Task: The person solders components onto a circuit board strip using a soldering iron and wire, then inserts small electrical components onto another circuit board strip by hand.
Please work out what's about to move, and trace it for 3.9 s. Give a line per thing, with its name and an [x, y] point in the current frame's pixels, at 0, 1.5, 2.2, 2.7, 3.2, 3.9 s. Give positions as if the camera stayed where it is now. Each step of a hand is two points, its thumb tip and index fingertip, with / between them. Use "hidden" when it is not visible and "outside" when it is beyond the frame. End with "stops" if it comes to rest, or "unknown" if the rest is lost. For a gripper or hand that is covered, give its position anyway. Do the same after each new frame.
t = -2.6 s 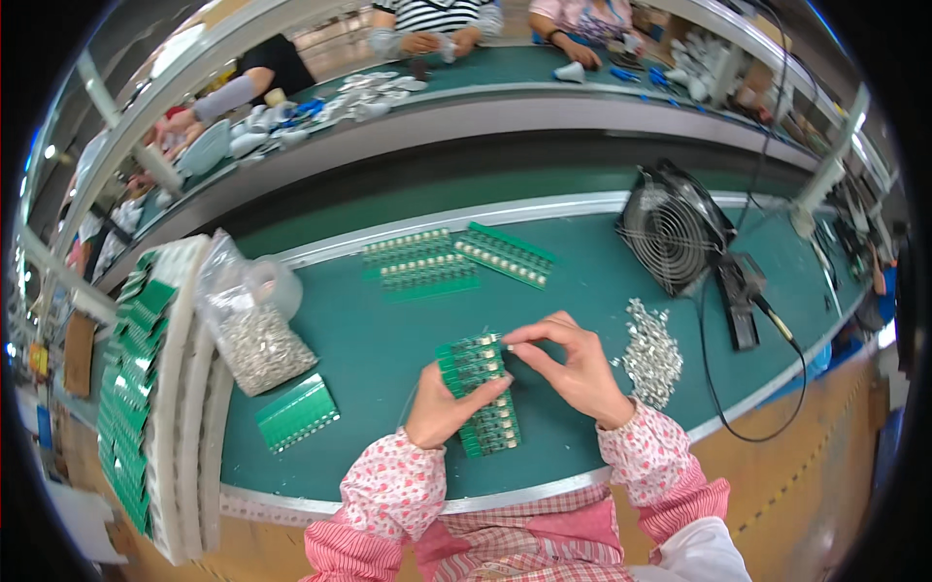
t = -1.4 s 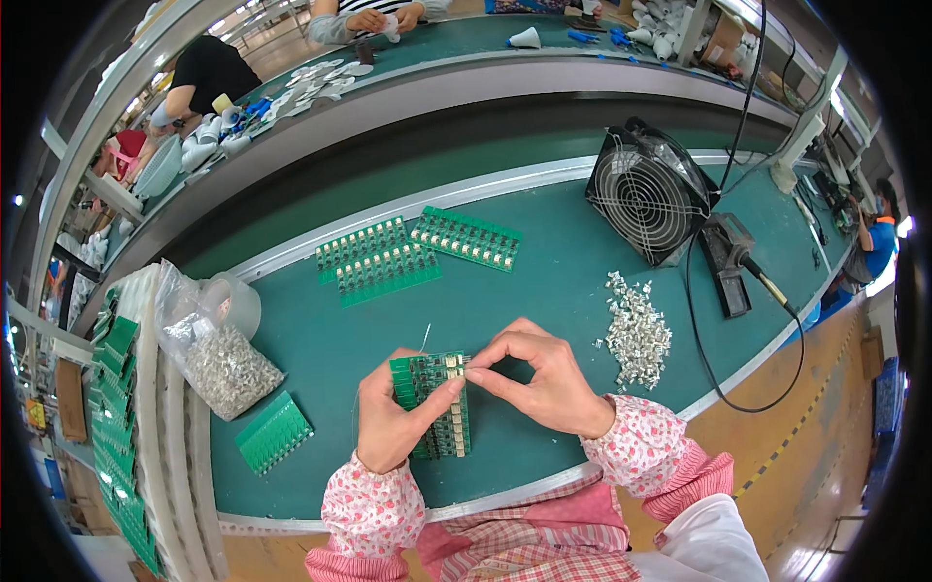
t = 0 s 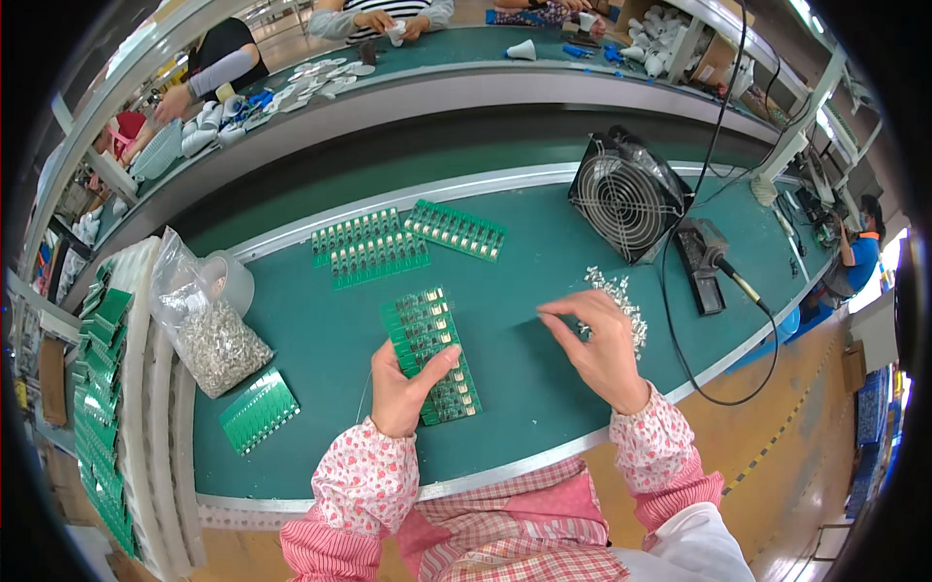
green circuit board strip: [433, 356] [424, 356] [459, 339] [447, 347] [433, 356] [444, 362]
thin solder wire: [363, 396] [361, 395] [395, 370] [377, 389] stops
left hand: [454, 354]/[445, 337] [445, 346]/[433, 332] [483, 328]/[475, 315] [471, 341]/[467, 326] [456, 349]/[449, 332] [472, 358]/[460, 336]
right hand: [553, 325]/[552, 314] [541, 325]/[551, 304] [574, 307]/[575, 302] [496, 318]/[491, 303] [481, 330]/[476, 332] [473, 336]/[474, 340]

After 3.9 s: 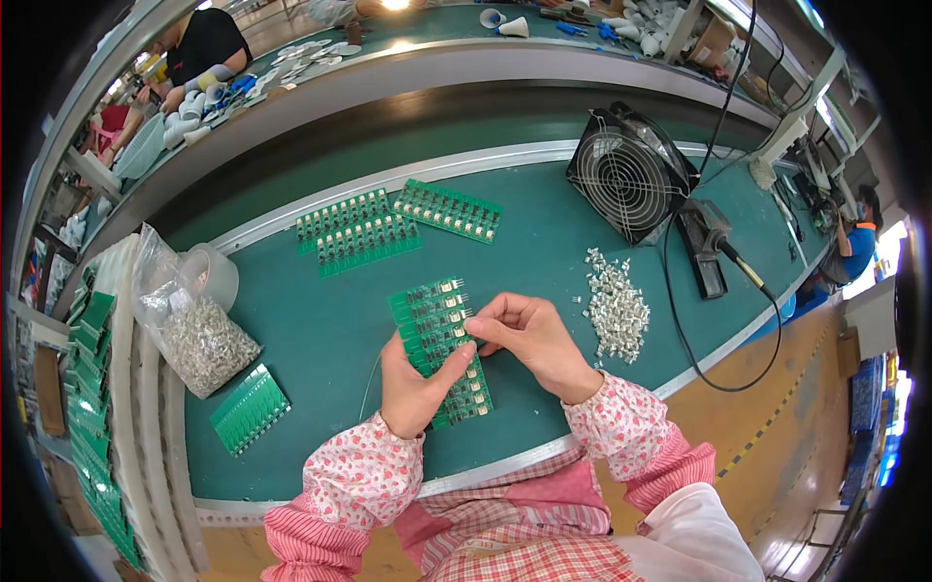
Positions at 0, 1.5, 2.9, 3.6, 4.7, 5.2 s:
green circuit board strip: [440, 352] [430, 350] [428, 327] [435, 332] [427, 324] [430, 326]
left hand: [469, 347]/[457, 323] [460, 351]/[450, 329] [454, 331]/[436, 302] [464, 339]/[443, 310] [451, 331]/[435, 309] [455, 335]/[438, 305]
right hand: [470, 324]/[471, 328] [474, 347]/[477, 337] [492, 311]/[491, 305] [472, 319]/[469, 318] [541, 332]/[543, 320] [503, 313]/[497, 294]

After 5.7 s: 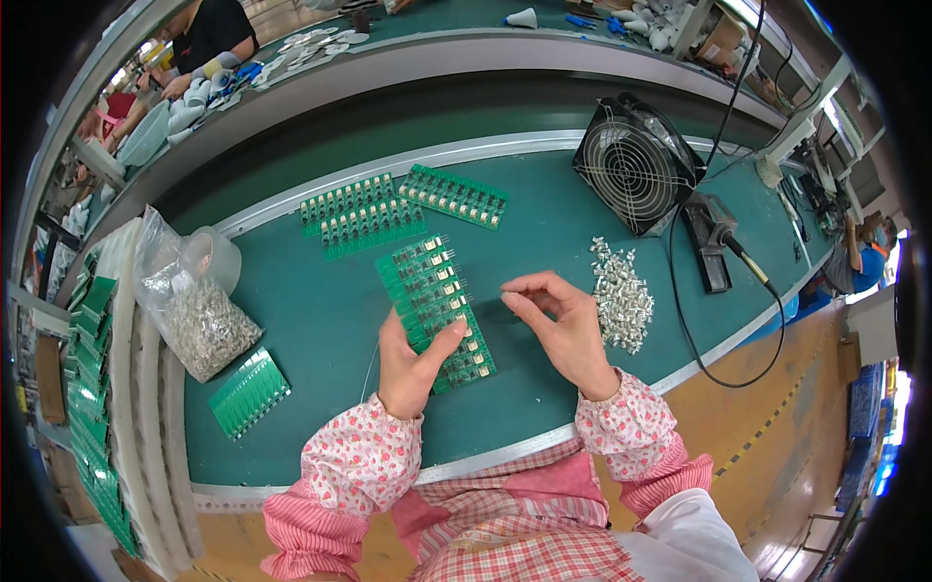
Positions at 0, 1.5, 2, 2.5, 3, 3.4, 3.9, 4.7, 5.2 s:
green circuit board strip: [435, 314] [440, 318] [435, 303] [442, 301] [435, 296] [428, 294] [429, 299] [425, 289] [428, 297]
left hand: [459, 322]/[446, 296] [470, 329]/[449, 307] [461, 325]/[439, 288] [479, 341]/[452, 293] [476, 333]/[447, 289] [474, 334]/[441, 286] [473, 337]/[444, 294] [460, 320]/[436, 291] [463, 321]/[441, 293]
right hand: [509, 303]/[509, 286] [479, 318]/[482, 317] [559, 340]/[573, 320] [576, 332]/[582, 324] [534, 294]/[523, 295] [494, 305]/[489, 300] [482, 313]/[477, 314] [588, 252]/[592, 229] [579, 278]/[582, 266]

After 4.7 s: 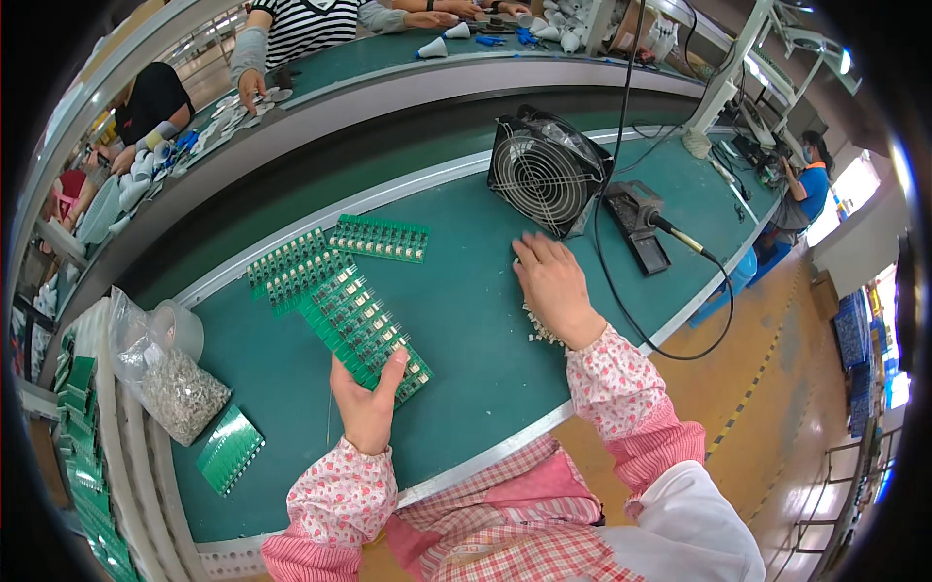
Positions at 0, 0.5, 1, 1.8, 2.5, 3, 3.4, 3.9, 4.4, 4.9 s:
right hand: [515, 265]/[513, 243] [510, 291]/[511, 279] [434, 333]/[435, 324] [412, 347]/[416, 345] [507, 283]/[513, 276] [489, 295]/[494, 290] [444, 331]/[441, 324] [421, 341]/[420, 347] [419, 349]/[425, 345] [521, 315]/[524, 300]

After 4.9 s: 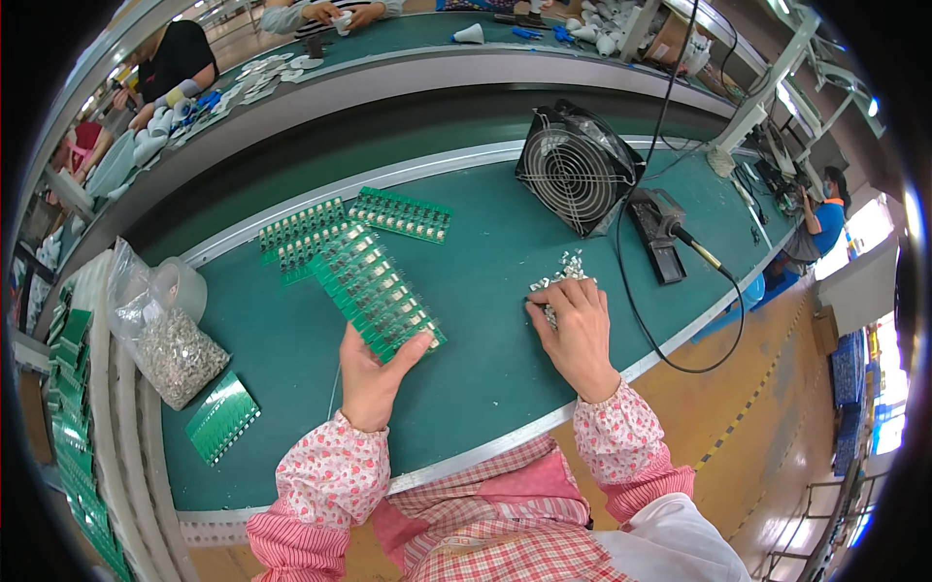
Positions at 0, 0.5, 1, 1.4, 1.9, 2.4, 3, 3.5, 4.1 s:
green circuit board strip: [376, 292] [370, 296] [371, 296] [376, 296] [362, 300] [413, 360] [442, 388] [451, 393] [468, 411]
thin solder wire: [333, 390] [333, 392] [333, 395] [335, 395] [335, 394] [350, 384] [369, 373] [352, 399] [329, 431]
left hand: [424, 337]/[396, 298] [416, 337]/[397, 303] [421, 336]/[403, 311] [426, 339]/[410, 316] [419, 345]/[406, 314] [414, 385]/[381, 312] [419, 415]/[390, 357] [387, 413]/[379, 395] [395, 438]/[395, 425]
right hand: [537, 308]/[541, 294] [529, 304]/[532, 296] [444, 332]/[442, 329] [446, 335]/[447, 333] [434, 358]/[429, 350] [489, 375]/[493, 358] [509, 389]/[511, 373] [516, 389]/[517, 376] [538, 404]/[533, 390]

